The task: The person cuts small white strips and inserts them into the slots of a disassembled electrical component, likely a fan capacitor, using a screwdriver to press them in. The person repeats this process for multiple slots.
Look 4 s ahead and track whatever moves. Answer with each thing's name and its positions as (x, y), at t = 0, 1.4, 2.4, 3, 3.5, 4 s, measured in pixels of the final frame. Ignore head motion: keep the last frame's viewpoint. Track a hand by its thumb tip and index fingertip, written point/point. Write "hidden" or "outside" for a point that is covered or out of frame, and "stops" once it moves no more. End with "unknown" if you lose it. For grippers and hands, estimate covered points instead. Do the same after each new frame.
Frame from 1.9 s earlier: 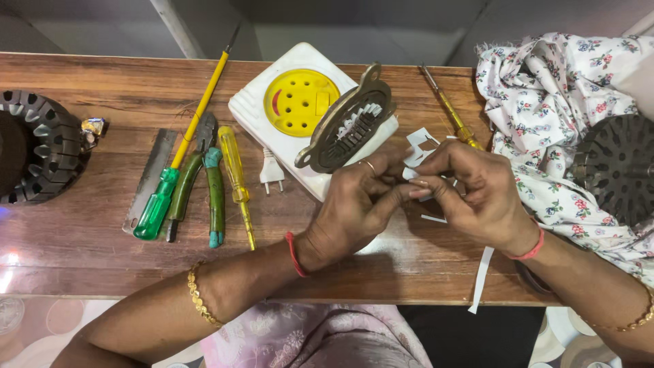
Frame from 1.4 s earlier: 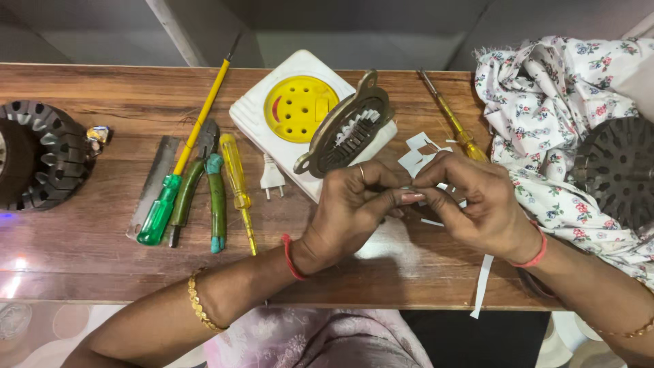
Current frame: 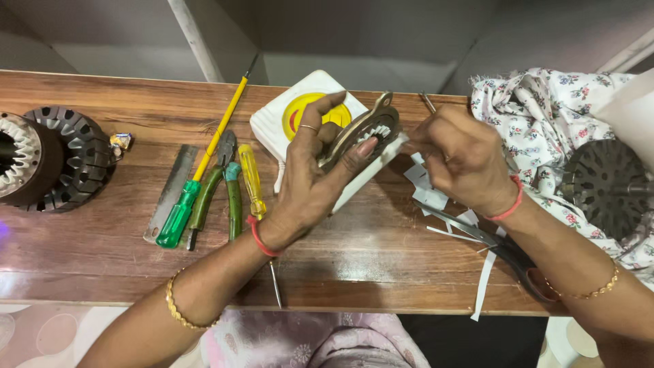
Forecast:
metal motor stator with white slot liners: (363, 135) (392, 127) (390, 124) (390, 126) stops
left hand: (369, 145)/(341, 94) (389, 102)/(365, 66) (385, 101)/(376, 78) (383, 103)/(373, 76) (384, 105)/(376, 82) (381, 105)/(376, 85)
right hand: (431, 146)/(421, 141) (431, 138)/(426, 132) (413, 146)/(410, 139) (426, 146)/(417, 132) (424, 140)/(411, 135) (413, 133)/(419, 129)

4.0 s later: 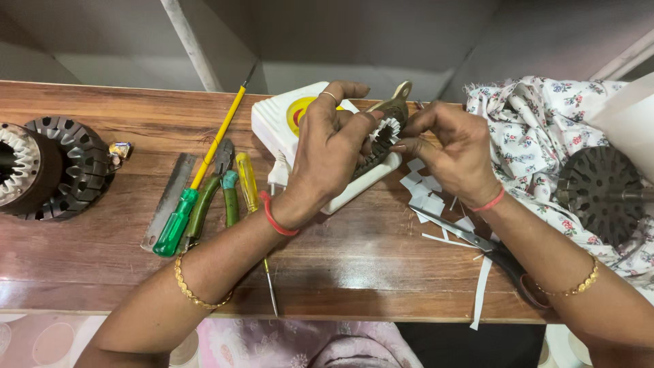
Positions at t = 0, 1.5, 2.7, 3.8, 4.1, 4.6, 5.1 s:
metal motor stator with white slot liners: (379, 135) (378, 151) (378, 152) (407, 138) (415, 136) (418, 137) (405, 138)
white and yellow extension box: (305, 133) (332, 131) (330, 133) (327, 125) (330, 126) (330, 125) (317, 134)
yellow tester screwdriver: (420, 106) (420, 106) (420, 106) (521, 187) (509, 207) (485, 198) (463, 187)
left hand: (373, 114)/(368, 94) (367, 145)/(363, 114) (366, 146)/(364, 119) (415, 104)/(390, 76) (434, 96)/(409, 79) (439, 95)/(414, 97) (410, 121)/(408, 115)
right hand: (405, 141)/(412, 136) (395, 162)/(389, 135) (390, 162)/(386, 140) (548, 226)/(546, 199) (541, 257)/(537, 220) (514, 248)/(504, 211) (496, 231)/(484, 200)

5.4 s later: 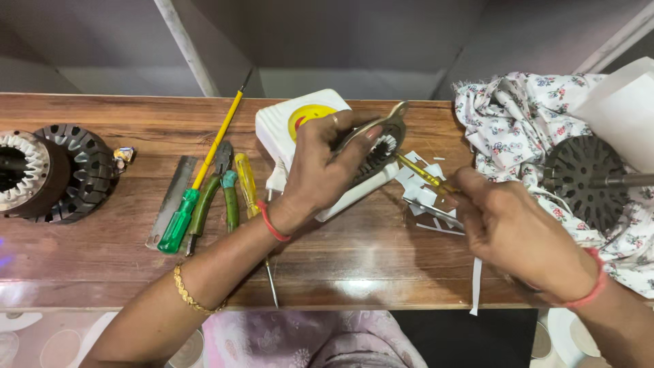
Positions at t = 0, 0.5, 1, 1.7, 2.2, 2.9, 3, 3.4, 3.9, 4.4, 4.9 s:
metal motor stator with white slot liners: (372, 146) (363, 153) (361, 152) (346, 143) stops
yellow tester screwdriver: (435, 183) (417, 180) (446, 189) (473, 146) (449, 120) stops
left hand: (371, 134)/(378, 120) (355, 149)/(361, 130) (353, 146)/(358, 125) (330, 143)/(290, 96) (413, 204)/(411, 176) (413, 180)/(414, 182) (412, 180)/(416, 182) (415, 182)/(415, 185) (412, 182)/(414, 185) (418, 185)/(411, 189) (410, 189)/(406, 187)
right hand: (459, 207)/(457, 192) (464, 233)/(449, 209) (485, 228)/(487, 204) (484, 167)/(503, 148) (434, 186)/(436, 173) (420, 186)/(425, 182) (423, 183)/(424, 180) (425, 183)/(424, 180) (421, 186)/(426, 186) (425, 189)/(425, 188) (428, 192)/(424, 188)

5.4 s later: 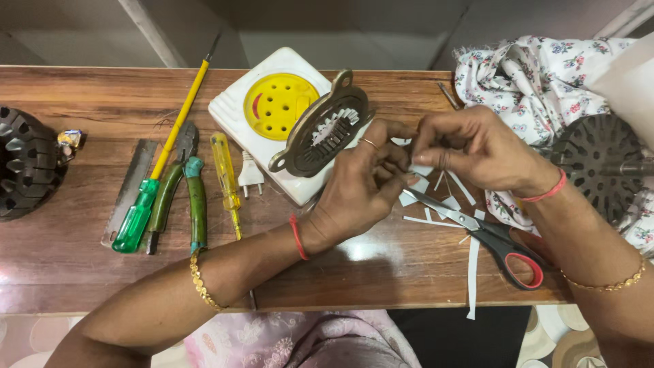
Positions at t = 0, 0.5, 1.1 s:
small white paper piece: (420, 170) (411, 162) (405, 176)
left hand: (409, 177)/(408, 140) (405, 167)/(408, 166) (394, 167)/(405, 167)
right hand: (419, 160)/(417, 163) (425, 170)/(418, 164) (423, 179)/(423, 177)

